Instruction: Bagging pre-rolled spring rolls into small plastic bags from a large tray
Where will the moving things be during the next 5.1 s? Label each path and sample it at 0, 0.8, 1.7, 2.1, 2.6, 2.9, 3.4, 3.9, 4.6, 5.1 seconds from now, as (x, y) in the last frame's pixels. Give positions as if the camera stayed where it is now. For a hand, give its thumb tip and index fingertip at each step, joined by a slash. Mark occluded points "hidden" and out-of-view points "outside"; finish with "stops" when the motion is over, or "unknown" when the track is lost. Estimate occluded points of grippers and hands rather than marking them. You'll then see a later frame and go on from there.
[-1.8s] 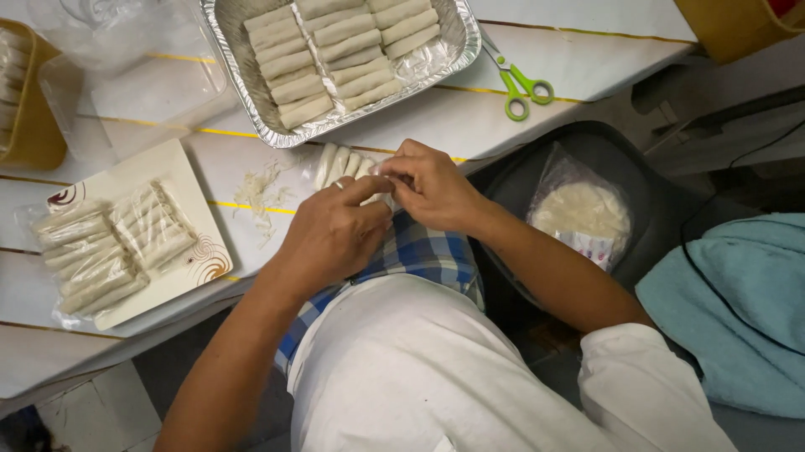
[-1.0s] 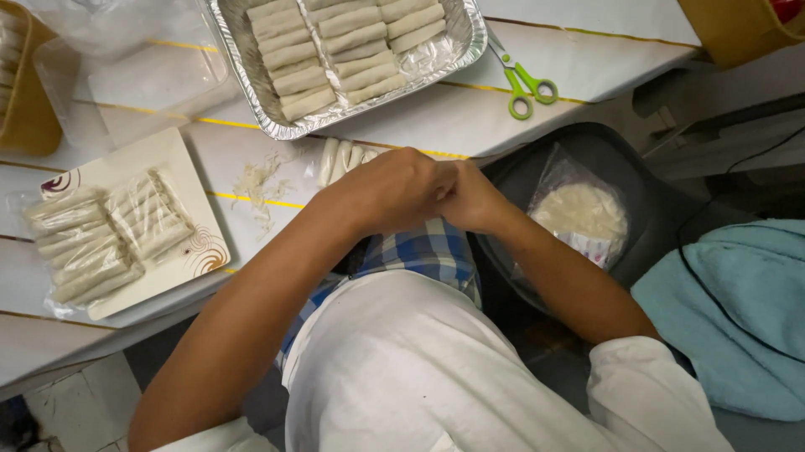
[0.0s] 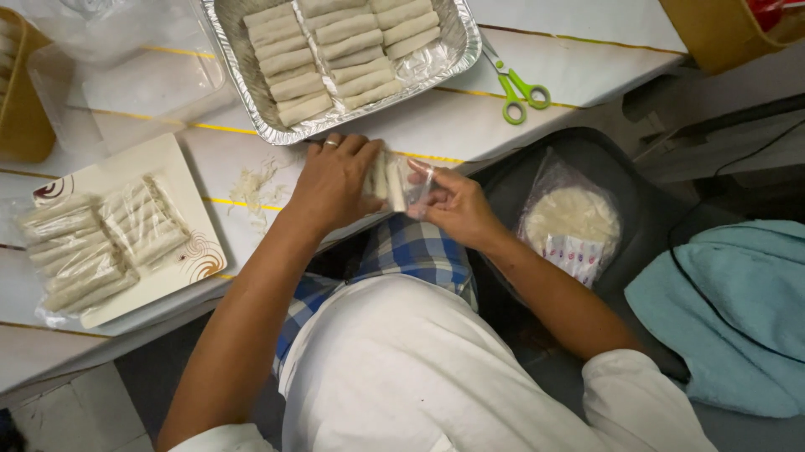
small clear bag of spring rolls: (381, 181) (378, 181) (372, 184) (372, 186) (371, 187) (371, 184) (370, 184) (367, 181) (342, 199) (331, 197)
left hand: (376, 208)/(381, 147) (400, 217)/(378, 147) (385, 216)/(369, 163) (382, 214)/(367, 162) (383, 219)/(365, 161) (378, 217)/(359, 159) (377, 218)/(360, 159) (382, 215)/(357, 151) (356, 170)/(355, 152) (318, 157)/(319, 159)
right hand: (411, 215)/(413, 165) (406, 179)/(393, 173) (383, 200)/(386, 195) (389, 206)/(392, 203) (378, 215)/(390, 201) (407, 183)/(408, 189) (407, 187)/(406, 194) (403, 163)/(396, 176) (358, 146)/(360, 159) (324, 147)/(327, 155)

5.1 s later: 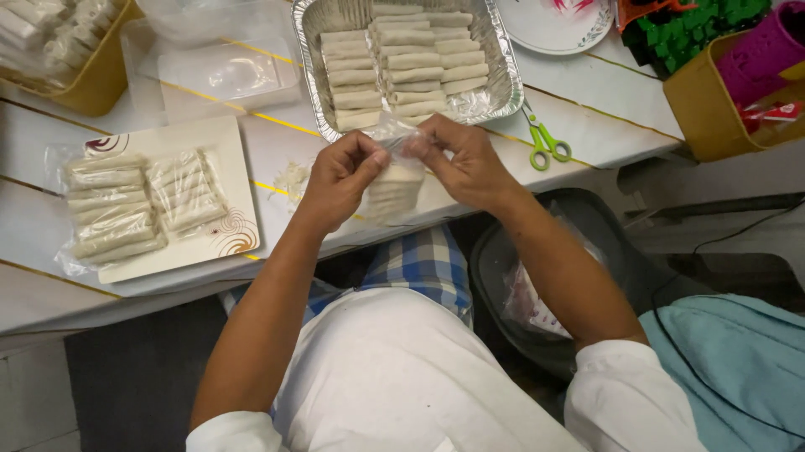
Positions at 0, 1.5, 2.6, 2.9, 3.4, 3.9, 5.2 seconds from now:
small clear bag of spring rolls: (394, 188) (384, 203) (398, 186) (394, 194) (378, 177) (392, 162) (367, 168)
left hand: (385, 154)/(385, 155) (385, 199)/(390, 181) (386, 175)/(375, 150) (372, 157)/(350, 153) (391, 141)/(360, 131) (393, 123)/(346, 109) (382, 110)/(373, 105)
right hand: (409, 141)/(407, 149) (385, 136)/(391, 147) (390, 161)/(390, 160) (394, 170)/(420, 162) (400, 163)/(427, 140) (410, 136)/(419, 55) (394, 133)/(398, 115)

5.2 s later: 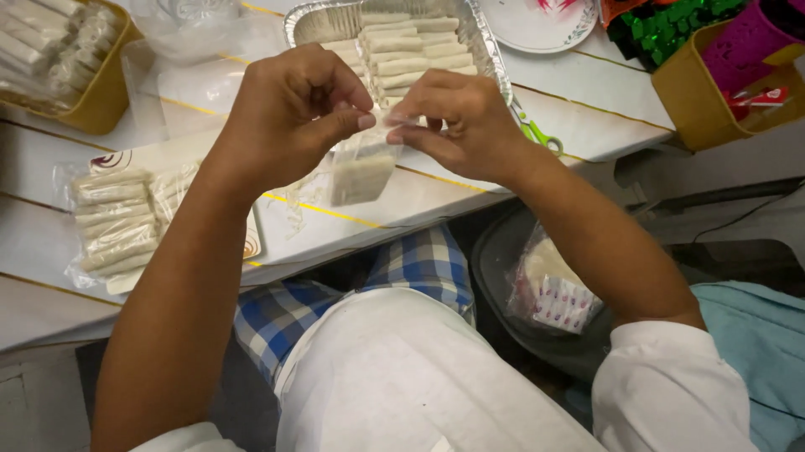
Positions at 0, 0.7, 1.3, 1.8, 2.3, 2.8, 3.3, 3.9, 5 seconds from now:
small clear bag of spring rolls: (361, 172) (381, 217) (405, 219) (405, 186) (396, 185) (402, 184) (394, 196) (392, 190) (389, 217)
left hand: (373, 116)/(364, 112) (374, 162)/(370, 160) (392, 178)/(368, 174) (398, 153)/(397, 156) (405, 147)/(366, 143) (400, 154)/(371, 143) (400, 171)/(366, 157) (405, 170)/(367, 156) (382, 207)/(393, 197)
right hand: (385, 138)/(388, 121) (405, 167)/(412, 165) (415, 204)/(430, 183) (413, 176)/(425, 164) (430, 145)/(452, 136) (439, 170)/(463, 152) (434, 190)/(425, 183) (403, 202)/(392, 137) (392, 103)/(374, 129)

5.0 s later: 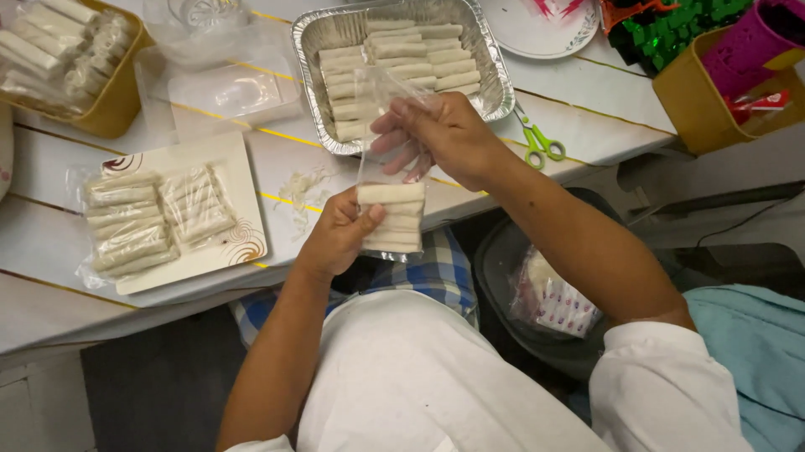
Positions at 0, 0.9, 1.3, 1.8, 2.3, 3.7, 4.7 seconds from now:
small clear bag of spring rolls: (391, 216) (387, 221) (384, 222) (374, 218) (382, 213) (364, 227) (291, 240)
left hand: (385, 207)/(395, 198) (380, 201)/(380, 199) (370, 201)/(376, 207) (347, 180)/(370, 200) (348, 206)/(343, 198) (352, 254)/(339, 233) (287, 234)/(282, 235)
right hand: (394, 104)/(376, 130) (393, 207)/(382, 180) (390, 243)/(383, 243) (370, 241)/(374, 205) (386, 230)/(386, 202) (367, 235)/(363, 220) (328, 247)/(321, 231)

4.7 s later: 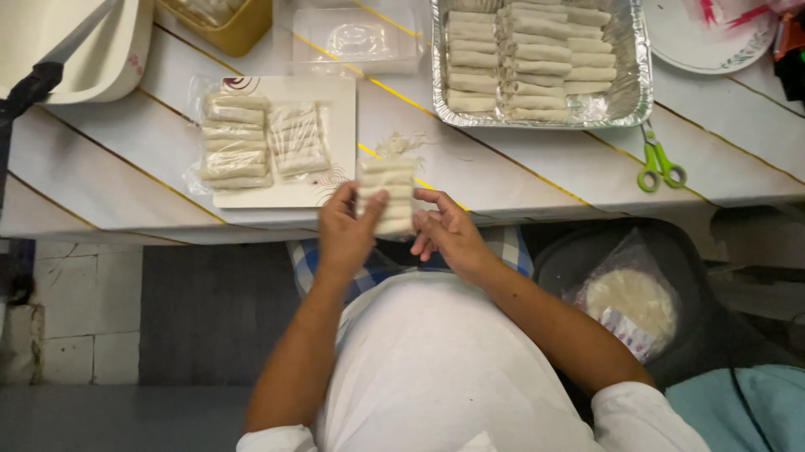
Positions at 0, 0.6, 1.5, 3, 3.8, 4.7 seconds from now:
small clear bag of spring rolls: (386, 197) (278, 125) (281, 127) (263, 207) (231, 224) (225, 150)
small clear bag of spring rolls: (298, 139) (298, 139) (298, 139) (280, 134) (274, 137) (290, 153)
left hand: (384, 191)/(378, 190) (269, 109)/(258, 114) (282, 119)/(252, 110) (239, 208)/(223, 202) (209, 231)/(197, 220) (199, 148)/(174, 137)
right hand: (420, 214)/(414, 196) (419, 206)/(411, 193) (426, 204)/(414, 200) (268, 145)/(272, 97) (266, 151)/(262, 108) (282, 158)/(256, 109)

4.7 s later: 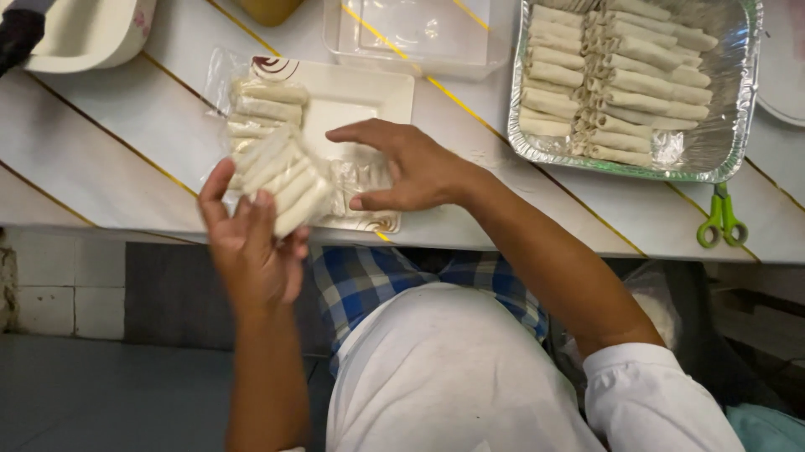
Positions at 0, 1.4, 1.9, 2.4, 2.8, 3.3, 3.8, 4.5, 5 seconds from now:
small clear bag of spring rolls: (284, 182) (352, 115) (351, 113) (361, 115) (361, 115) (361, 115) (361, 115) hidden hidden
left hand: (261, 190)/(226, 167) (345, 245)/(330, 225) (350, 233)/(334, 209) (278, 218)/(265, 210) (292, 220)/(279, 211) (346, 221)/(326, 206) (389, 232)/(372, 199) outside outside
right hand: (355, 203)/(328, 138) (369, 156)/(371, 108) (371, 149)/(375, 123) (381, 162)/(385, 128) (427, 220)/(432, 188) (512, 227)/(542, 196) (511, 231)/(538, 207) (575, 239)/(586, 218) (656, 207)/(666, 198)

